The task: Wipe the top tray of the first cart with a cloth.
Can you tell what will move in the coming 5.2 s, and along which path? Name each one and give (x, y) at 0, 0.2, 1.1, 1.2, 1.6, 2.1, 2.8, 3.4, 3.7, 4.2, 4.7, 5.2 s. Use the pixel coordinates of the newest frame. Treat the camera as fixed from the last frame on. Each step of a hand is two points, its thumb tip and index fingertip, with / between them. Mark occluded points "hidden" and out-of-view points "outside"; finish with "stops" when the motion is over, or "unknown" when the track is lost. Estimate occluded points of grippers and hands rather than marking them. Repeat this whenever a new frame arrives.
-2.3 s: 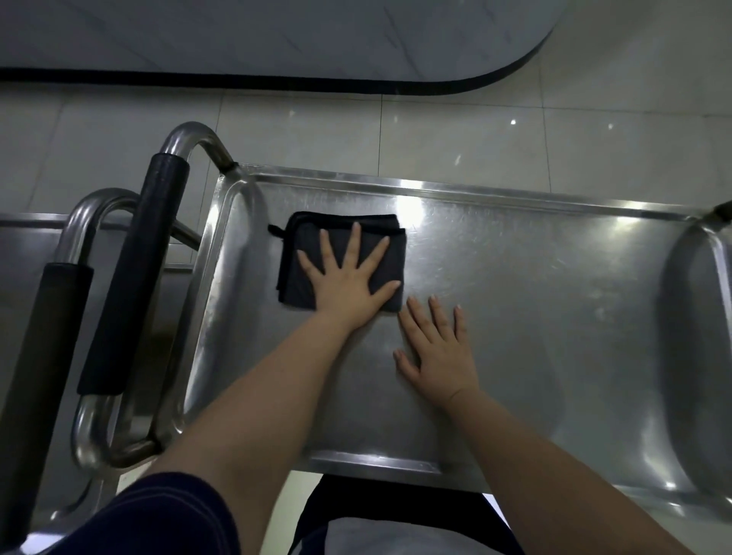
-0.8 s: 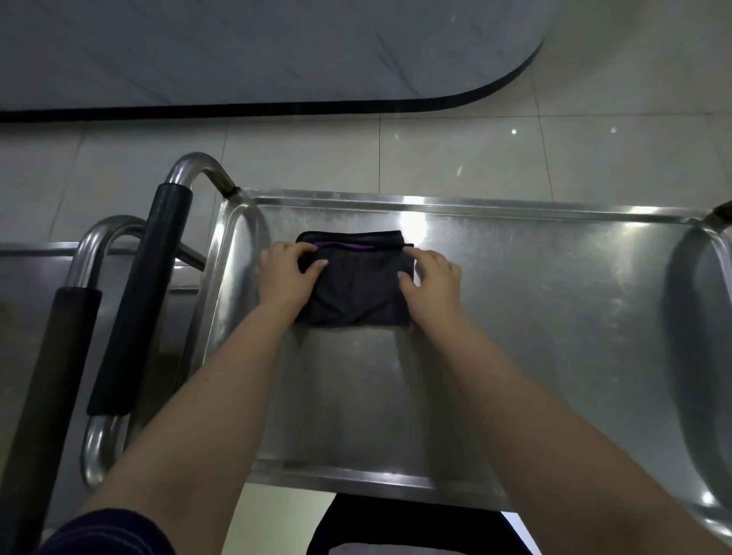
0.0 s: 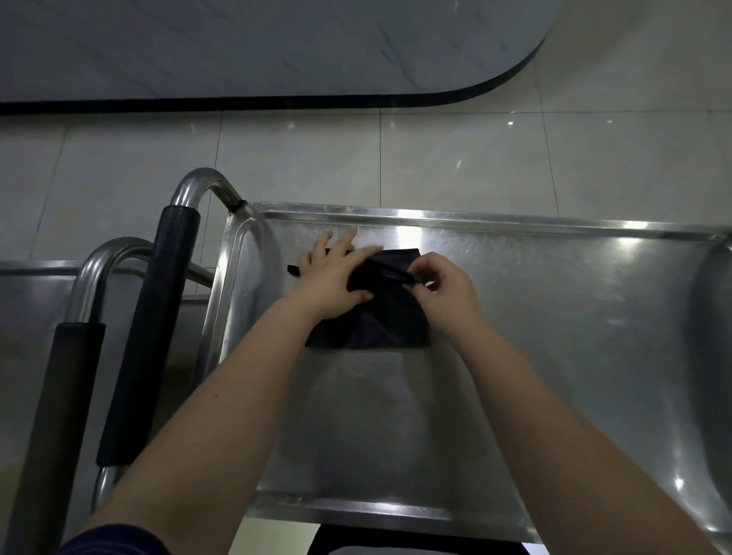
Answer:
dark folded cleaning cloth: (368, 299) (367, 298) (389, 293) (402, 296) (312, 314) (344, 334) (279, 394) (388, 409) (386, 448) (260, 463) (431, 470) (436, 468)
left hand: (371, 294)/(380, 253) (357, 287)/(351, 272) (442, 302)/(416, 255) (456, 308)/(433, 260) (363, 320)/(339, 275) (398, 346)/(374, 297) (333, 393)/(298, 346) (450, 429)/(418, 369) (443, 473)/(411, 407) (316, 474)/(281, 413) (497, 502)/(463, 431) (426, 432)/(420, 391)
right hand: (412, 287)/(408, 278) (424, 292)/(419, 284) (470, 365)/(483, 335) (471, 366)/(483, 334) (462, 374)/(478, 338) (445, 384)/(467, 339) (451, 377)/(466, 335) (483, 444)/(494, 403) (485, 443)/(495, 401) (483, 440)/(494, 399) (516, 437)/(510, 399) (471, 445)/(481, 422)

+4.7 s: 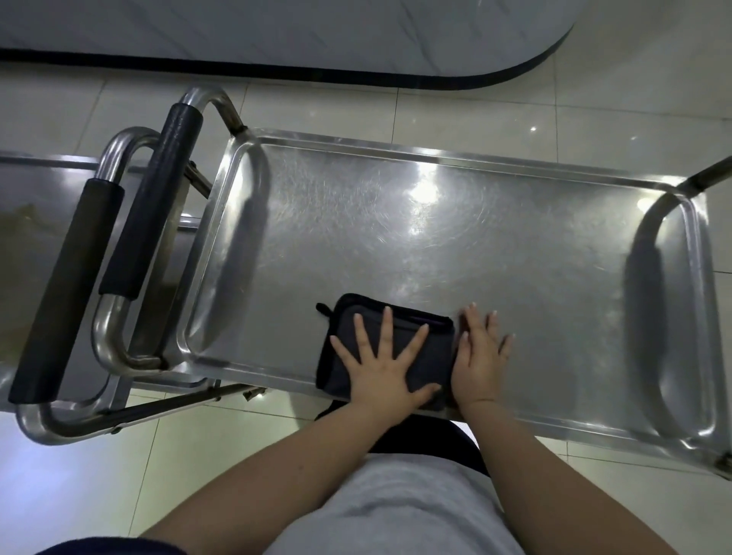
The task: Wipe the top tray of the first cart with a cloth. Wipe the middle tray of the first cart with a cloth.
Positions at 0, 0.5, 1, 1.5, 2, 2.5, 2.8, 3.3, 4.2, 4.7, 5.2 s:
dark folded cleaning cloth: (387, 352) (393, 357) (389, 361) (466, 425) outside outside (411, 506) (431, 425) (461, 362) (467, 332) (457, 369)
left hand: (440, 382)/(418, 323) (387, 322)/(387, 291) (380, 336)/(377, 318) (427, 442)/(436, 430) outside outside (381, 495)/(393, 484) (413, 415)/(416, 408) (419, 339)/(420, 325) (417, 335)/(418, 313) (414, 336)/(416, 315)
right hand: (465, 335)/(466, 309) (426, 343)/(438, 325) (429, 352)/(428, 337) (503, 451)/(493, 414) outside outside (450, 527)/(433, 504) (468, 435)/(458, 420) (444, 359)/(454, 336) (437, 325)/(452, 301) (427, 365)/(439, 339)

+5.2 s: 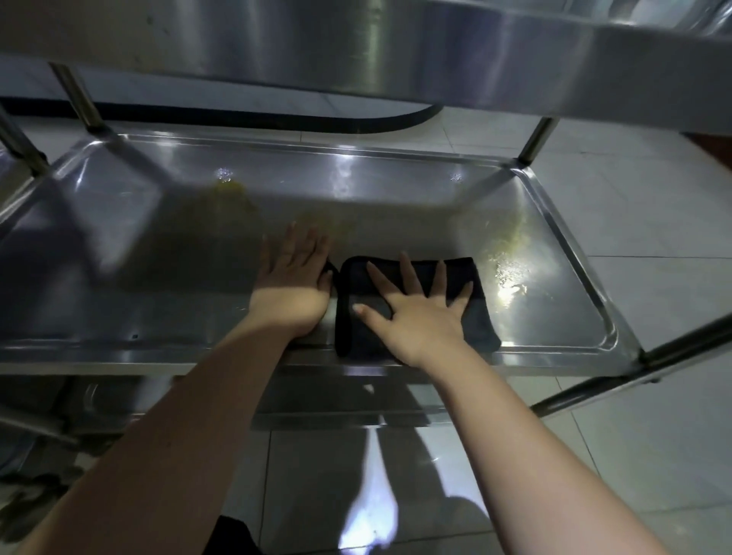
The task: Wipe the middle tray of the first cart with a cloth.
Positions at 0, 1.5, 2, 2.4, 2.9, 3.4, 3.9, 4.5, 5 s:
dark folded cleaning cloth: (414, 308) (519, 296) (421, 285) (528, 272) (419, 250) (524, 255) (531, 256) (436, 222) (462, 214)
left hand: (326, 268)/(324, 229) (337, 275)/(337, 243) (335, 275)/(334, 243) (335, 274)/(337, 241) (332, 273)/(326, 240) (336, 270)/(327, 239) (351, 214)/(346, 190) stops
right hand: (356, 306)/(370, 262) (466, 281)/(484, 248) (365, 286)/(379, 247) (495, 268)/(505, 241) (377, 249)/(394, 217) (485, 248)/(504, 224) (495, 248)/(511, 221) (403, 220)/(417, 194) (426, 209)/(438, 186)

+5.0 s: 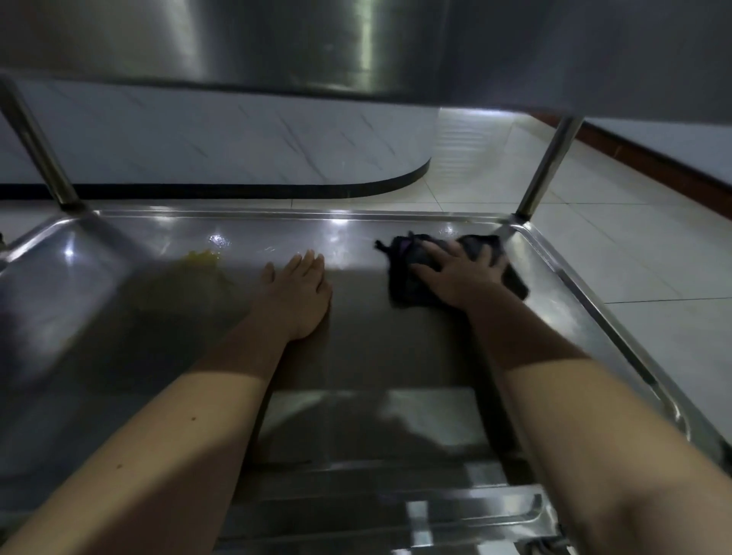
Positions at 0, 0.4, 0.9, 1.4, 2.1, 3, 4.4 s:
dark folded cleaning cloth: (453, 270) (411, 262) (479, 255) (402, 242) (496, 341) (323, 407) (295, 411)
left hand: (326, 278)/(318, 251) (323, 278)/(315, 250) (326, 280)/(318, 251) (325, 279)/(317, 251) (323, 280)/(317, 254) (211, 339)/(215, 303) (362, 401)/(347, 347)
right hand: (413, 266)/(424, 242) (376, 264)/(388, 236) (438, 252)/(452, 231) (367, 239)/(381, 220) (455, 345)/(461, 302) (253, 425)/(280, 352) (373, 316)/(379, 283)

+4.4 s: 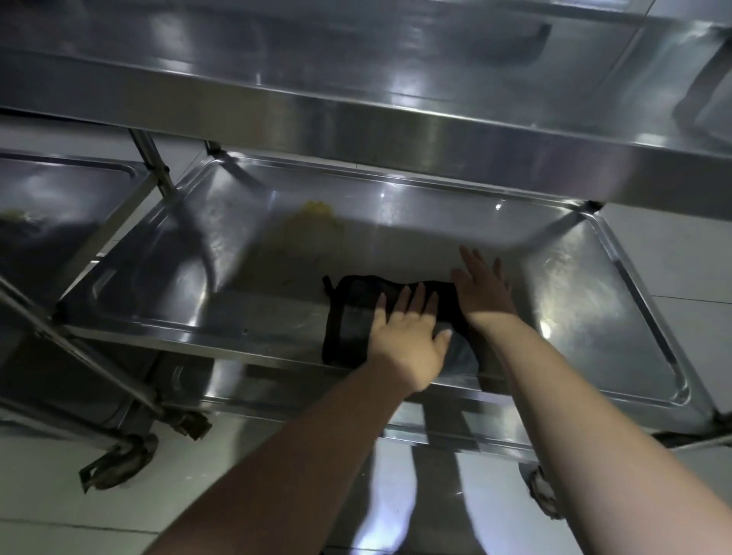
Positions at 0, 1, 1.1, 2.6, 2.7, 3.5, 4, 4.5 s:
dark folded cleaning cloth: (395, 326) (370, 223) (371, 223) (338, 265) (332, 281) (272, 306) (299, 220) (295, 226)
left hand: (445, 327)/(434, 289) (420, 227)/(409, 197) (418, 227)/(405, 199) (398, 287)/(380, 247) (395, 311)/(377, 264) (334, 316)/(319, 269) (348, 228)/(336, 198) (344, 235)/(332, 204)
right hand: (455, 270)/(461, 246) (423, 259)/(426, 237) (422, 259)/(427, 236) (420, 262)/(422, 243) (421, 263)/(423, 247) (352, 299)/(349, 268) stops

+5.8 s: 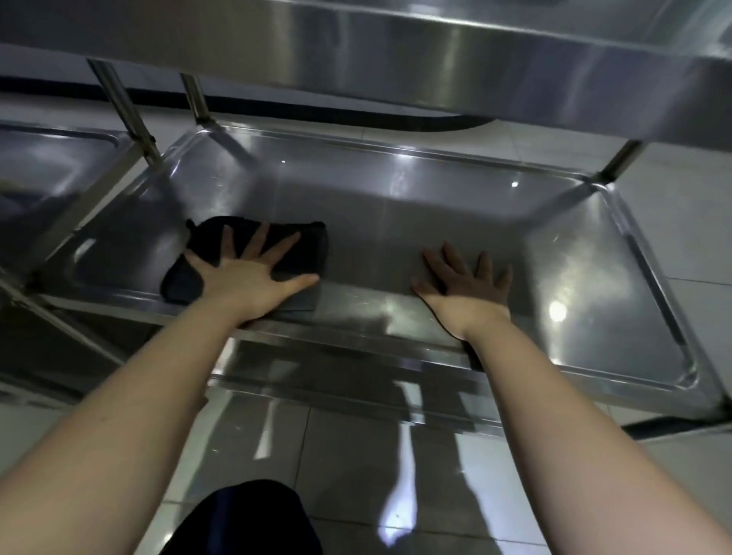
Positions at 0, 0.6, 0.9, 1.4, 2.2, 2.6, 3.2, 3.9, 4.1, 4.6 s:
dark folded cleaning cloth: (248, 263) (347, 288) (399, 293) (439, 293) (398, 280) (526, 270) (372, 219) (408, 208) (340, 193) (443, 190)
left hand: (319, 278)/(298, 233) (422, 314)/(398, 261) (475, 314)/(447, 262) (341, 257)/(339, 226) (326, 264)/(328, 231) (334, 262)/(335, 229) (328, 258)/(301, 219) (336, 263)/(322, 227) (329, 258)/(314, 220) (341, 258)/(324, 223)
right hand: (413, 281)/(425, 248) (468, 267)/(469, 244) (494, 260)/(489, 240) (398, 274)/(406, 239) (337, 273)/(351, 238) (471, 251)/(488, 225) (319, 207)/(337, 182) (357, 193)/(376, 172) (287, 187)/(300, 164) (394, 179)/(412, 162)

